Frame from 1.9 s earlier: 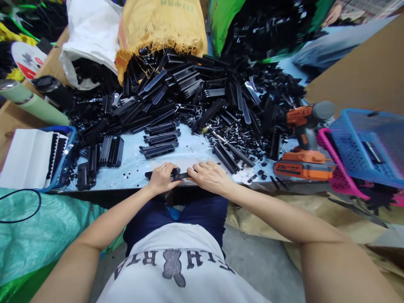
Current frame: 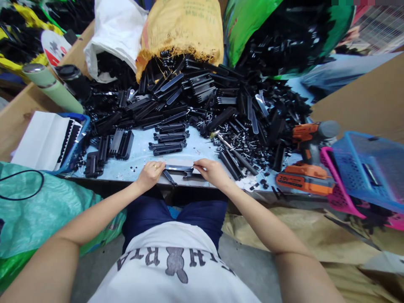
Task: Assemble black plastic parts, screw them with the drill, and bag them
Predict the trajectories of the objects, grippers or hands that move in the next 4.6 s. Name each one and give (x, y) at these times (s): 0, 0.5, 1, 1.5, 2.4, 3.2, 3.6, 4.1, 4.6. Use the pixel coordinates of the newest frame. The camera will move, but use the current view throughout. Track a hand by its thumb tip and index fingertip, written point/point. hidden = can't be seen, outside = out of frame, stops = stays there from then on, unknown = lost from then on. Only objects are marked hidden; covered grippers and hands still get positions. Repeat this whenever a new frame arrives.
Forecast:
black plastic folding leg assembly: (176, 169) (180, 173) (198, 225) (173, 168) (167, 158) stops
black plastic folding leg assembly: hidden hidden hidden hidden (185, 166) (189, 167) (185, 161) (182, 171) (177, 172)
black plastic connector arm: (197, 177) (203, 177) (213, 220) hidden hidden hidden hidden hidden hidden
left hand: (163, 169)/(167, 166) (183, 179)/(186, 168) (186, 197)/(181, 193) (179, 178)/(179, 166) (110, 116)/(104, 114) (154, 138)/(156, 128) (182, 164)/(185, 155) (172, 170)/(166, 157) (176, 172)/(187, 168)
right hand: (195, 168)/(192, 168) (193, 179)/(189, 170) (211, 216)/(208, 208) (177, 132)/(175, 130) (183, 170)/(182, 159) (187, 160)/(183, 152) (187, 168)/(183, 153) (197, 153)/(194, 143) (269, 117)/(273, 113)

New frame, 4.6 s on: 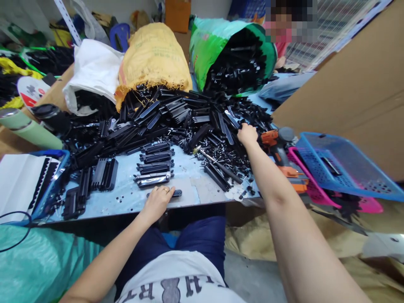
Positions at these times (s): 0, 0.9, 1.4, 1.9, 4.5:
right hand: (239, 130)/(242, 126) (194, 107)/(200, 97) (231, 109)/(236, 110) unknown

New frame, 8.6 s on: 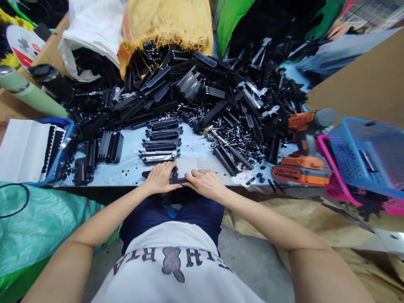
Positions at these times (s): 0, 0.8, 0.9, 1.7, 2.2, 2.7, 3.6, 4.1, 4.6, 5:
black plastic folding leg assembly: (160, 174) (166, 173) (167, 170) stops
black plastic connector arm: (187, 179) (193, 177) (190, 178) (197, 174) (197, 174) (194, 174) (189, 174) stops
left hand: (182, 188)/(177, 169) (190, 177)/(188, 163) (198, 159)/(200, 150) (151, 167)/(149, 163) (153, 174)/(156, 170) (155, 172)/(158, 169) (183, 182)/(182, 167) stops
right hand: (185, 184)/(189, 178) (189, 179)/(195, 175) (191, 179)/(196, 174) (201, 146)/(199, 146) (190, 164)/(194, 163) (189, 163)/(195, 162) (182, 168)/(183, 169) (183, 172)/(181, 170) (184, 167)/(184, 164) (184, 167)/(186, 166)

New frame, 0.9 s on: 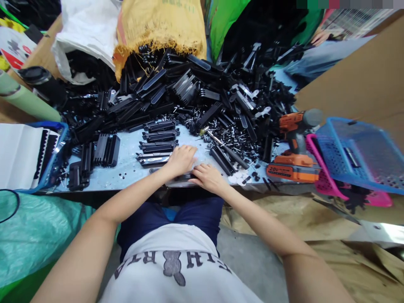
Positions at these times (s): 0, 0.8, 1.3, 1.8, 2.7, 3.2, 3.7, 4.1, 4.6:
left hand: (195, 160)/(197, 151) (149, 169)/(147, 165) (151, 176)/(154, 172) (153, 174)/(156, 171) (182, 183)/(180, 169) stops
right hand: (189, 180)/(194, 175) (198, 147)/(196, 147) (188, 165)/(192, 164) (187, 164)/(193, 163) (180, 170)/(181, 170) (182, 174)/(180, 172) (182, 169)/(182, 166) (182, 168)/(184, 167) (182, 177)/(179, 171)

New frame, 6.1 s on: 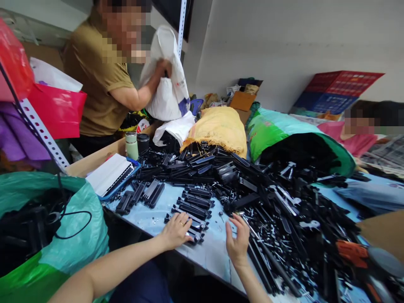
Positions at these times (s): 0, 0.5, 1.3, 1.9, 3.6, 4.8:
orange cordless drill: (366, 274) (366, 274) (366, 274) (366, 274) (368, 298) hidden
left hand: (195, 239)/(192, 220) (166, 229)/(167, 214) (165, 201)/(164, 189) (175, 227)/(175, 220) (189, 191)/(189, 191) (144, 138)/(141, 134)
right hand: (228, 223)/(229, 218) (180, 193)/(179, 187) (172, 202)/(174, 193) (204, 195)/(199, 190) (330, 251)/(351, 270) unknown

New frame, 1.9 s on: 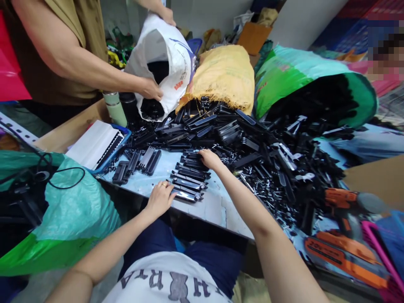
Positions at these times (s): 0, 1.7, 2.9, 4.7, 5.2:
orange cordless drill: (349, 231) (353, 234) hidden (266, 172) (266, 182)
left hand: (175, 192)/(175, 185) (188, 156)/(187, 156) (128, 98)/(124, 93) (131, 100)/(127, 97) (131, 109)/(130, 104)
right hand: (203, 159)/(198, 154) (323, 198)/(339, 212) unknown

